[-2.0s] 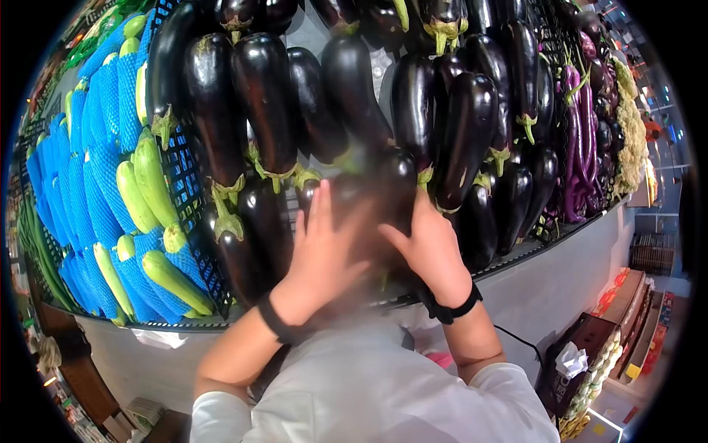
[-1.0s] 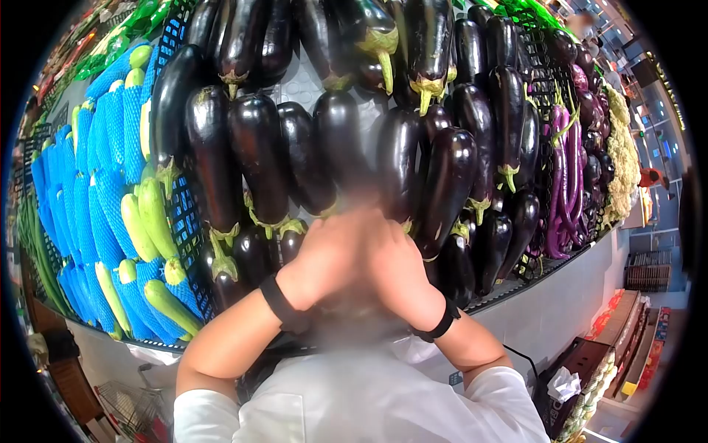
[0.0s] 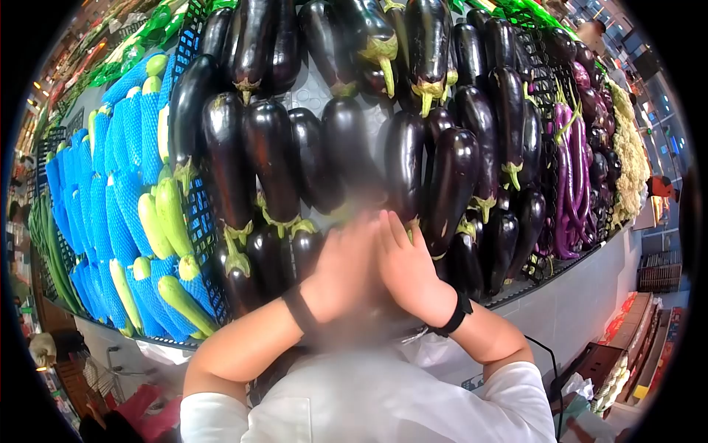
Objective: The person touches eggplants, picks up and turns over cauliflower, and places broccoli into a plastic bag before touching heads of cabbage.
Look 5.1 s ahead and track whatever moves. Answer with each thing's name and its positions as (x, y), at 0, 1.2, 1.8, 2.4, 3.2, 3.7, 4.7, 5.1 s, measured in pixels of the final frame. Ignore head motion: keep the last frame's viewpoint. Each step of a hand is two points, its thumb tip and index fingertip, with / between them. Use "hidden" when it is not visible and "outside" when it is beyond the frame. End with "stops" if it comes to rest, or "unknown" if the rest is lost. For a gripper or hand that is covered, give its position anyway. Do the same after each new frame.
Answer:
large thick dark eggplant: (452, 186) (447, 170) (388, 127) (394, 157) (451, 179) stops
left hand: (369, 292)/(373, 223) (438, 255)/(427, 201) (398, 244)/(361, 191) (404, 258)/(365, 194) (427, 246)/(454, 204) (432, 274)/(448, 226) (458, 331)/(455, 293) (465, 306)/(453, 274)
right hand: (388, 258)/(382, 225) (448, 236)/(462, 207) (389, 213)/(403, 176) (386, 217)/(405, 174) (444, 224)/(475, 188) (472, 262)/(487, 234) (470, 308)/(519, 273) (469, 301)/(494, 261)

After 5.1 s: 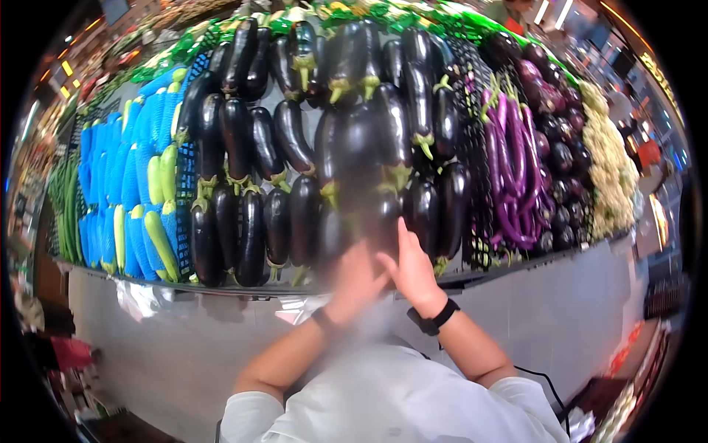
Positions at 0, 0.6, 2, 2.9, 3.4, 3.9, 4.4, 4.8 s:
glossy dark eggplant with green stem: (419, 102) (419, 102) (419, 102) (424, 85) (407, 97) (411, 69) (393, 122) (393, 122)
left hand: (386, 273)/(367, 235) (368, 264)/(362, 235) (446, 228)/(446, 188) (445, 135)/(419, 102) (432, 100)/(408, 90) (431, 98)/(395, 61) (296, 126)/(266, 108) (288, 144)/(257, 127)
right hand: (381, 259)/(404, 219) (393, 272)/(389, 238) (450, 232)/(460, 200) (457, 134)/(464, 107) (425, 109)/(426, 91) (415, 62)/(425, 59) (279, 128)/(287, 96) (275, 135)/(267, 105)

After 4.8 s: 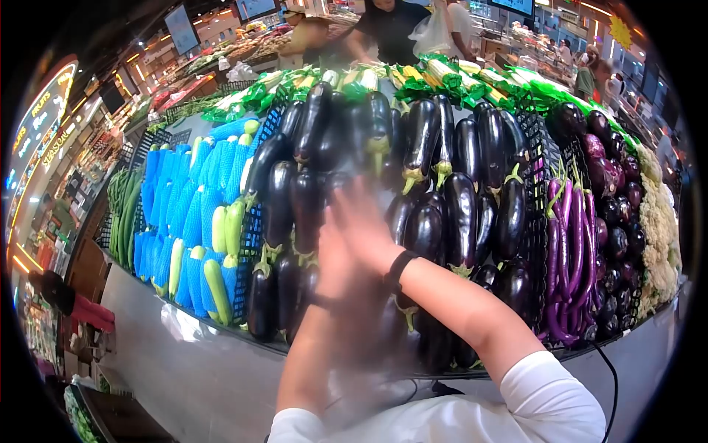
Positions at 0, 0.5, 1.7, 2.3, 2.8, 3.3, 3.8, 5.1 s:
plump dark eggplant with broad green cap: (420, 137) (420, 137) (420, 137) (420, 137) (419, 132) (435, 120) (429, 128) (436, 128)
left hand: (357, 233)/(327, 209) (355, 230)/(324, 213) (515, 229)/(501, 201) (516, 229)/(499, 210) (425, 170)/(404, 139) (460, 159)/(429, 130) (397, 130)/(380, 109) (368, 173)/(348, 139)
right hand: (345, 221)/(339, 189) (342, 224)/(339, 194) (517, 241)/(530, 218) (510, 244)/(528, 202) (416, 184)/(412, 160) (437, 143)/(449, 133) (422, 149)/(451, 125) (368, 168)/(372, 155)

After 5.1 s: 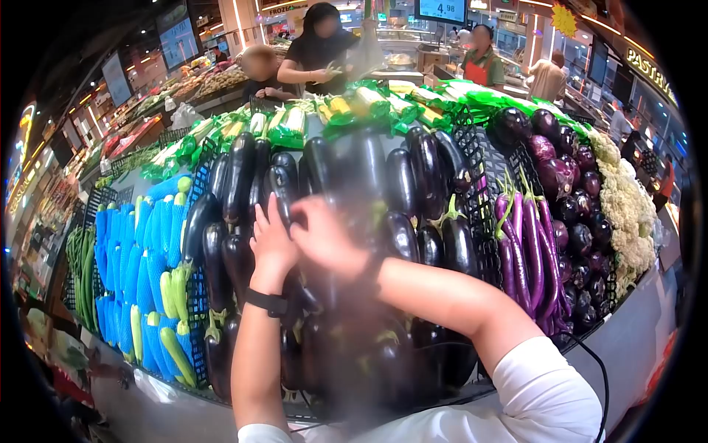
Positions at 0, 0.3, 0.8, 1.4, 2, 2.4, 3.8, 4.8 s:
left hand: (295, 230)/(271, 196) (338, 225)/(317, 189) (345, 233)/(320, 189) (432, 227)/(433, 194) (481, 402)/(479, 399) (547, 398)/(545, 397) (616, 318)/(612, 314) (634, 289)/(633, 297)
right hand: (291, 227)/(295, 211) (325, 206)/(344, 190) (343, 212)/(359, 193) (480, 188)/(475, 184) (584, 333)/(578, 337) (595, 361)/(591, 363) (623, 315)/(620, 307) (643, 293)/(641, 297)

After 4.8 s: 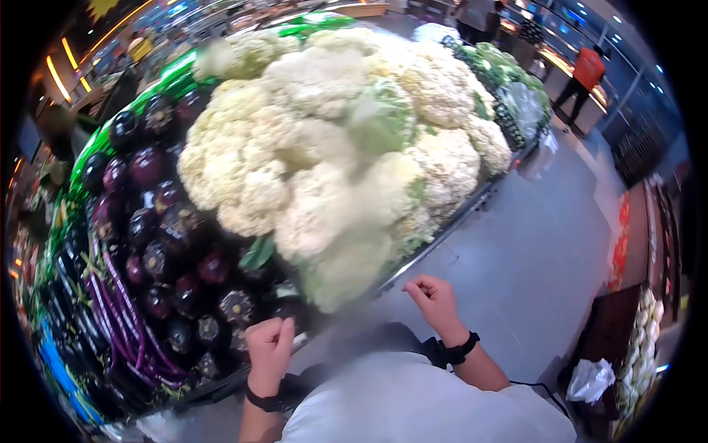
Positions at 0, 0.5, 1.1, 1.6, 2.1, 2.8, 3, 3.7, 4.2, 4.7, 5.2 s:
cauliflower head with pale green stalks: (378, 117) (378, 117) (378, 117) (378, 117) (378, 117) (389, 122) (406, 116) (445, 125) (448, 132) (467, 145) outside
left hand: (290, 320)/(278, 341) (408, 247)/(402, 261) (432, 209)/(422, 208) (491, 150)/(488, 155) (404, 98)/(387, 92) (403, 134)/(371, 130) (404, 124)/(390, 136) (442, 124)/(423, 134) (459, 132)/(431, 144) (472, 147)/(439, 154) outside
right hand: (407, 285)/(406, 291) (479, 213)/(477, 219) (491, 163)/(490, 168) (519, 111)/(518, 113) (500, 53)/(493, 53) (410, 100)/(401, 93) (442, 100)/(437, 96) (484, 98)/(458, 102) (478, 95)/(452, 104) (488, 103)/(474, 118) outside

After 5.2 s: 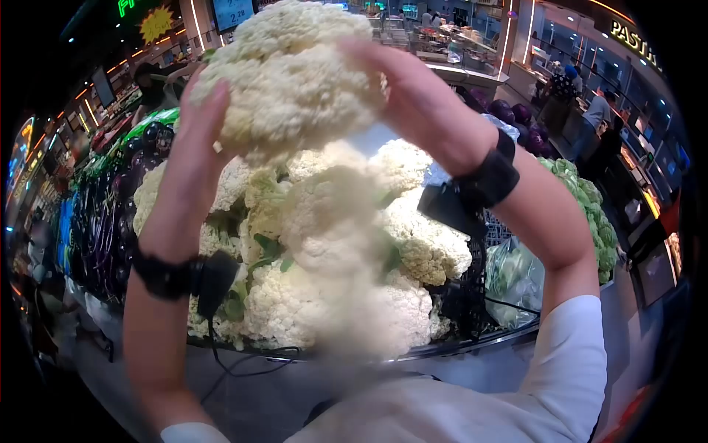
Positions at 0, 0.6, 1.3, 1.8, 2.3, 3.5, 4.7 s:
cauliflower head with pale green stalks: (288, 83) (378, 103) (369, 125) stops
large white cauliflower head: (332, 219) (332, 219) (332, 219) (332, 219) (332, 222) (445, 132) (445, 176)
left hand: (228, 82)/(220, 75) (366, 114)/(337, 89) (350, 149)/(342, 118) (288, 167)/(286, 158) (292, 221)/(283, 219) (436, 131)/(392, 110) (411, 179)/(409, 159)
right hand: (340, 38)/(323, 57) (403, 96)/(400, 81) (384, 113)/(403, 106) (376, 134)/(374, 117) (335, 219)/(351, 193) (488, 124)/(475, 118) (482, 159)/(469, 161)

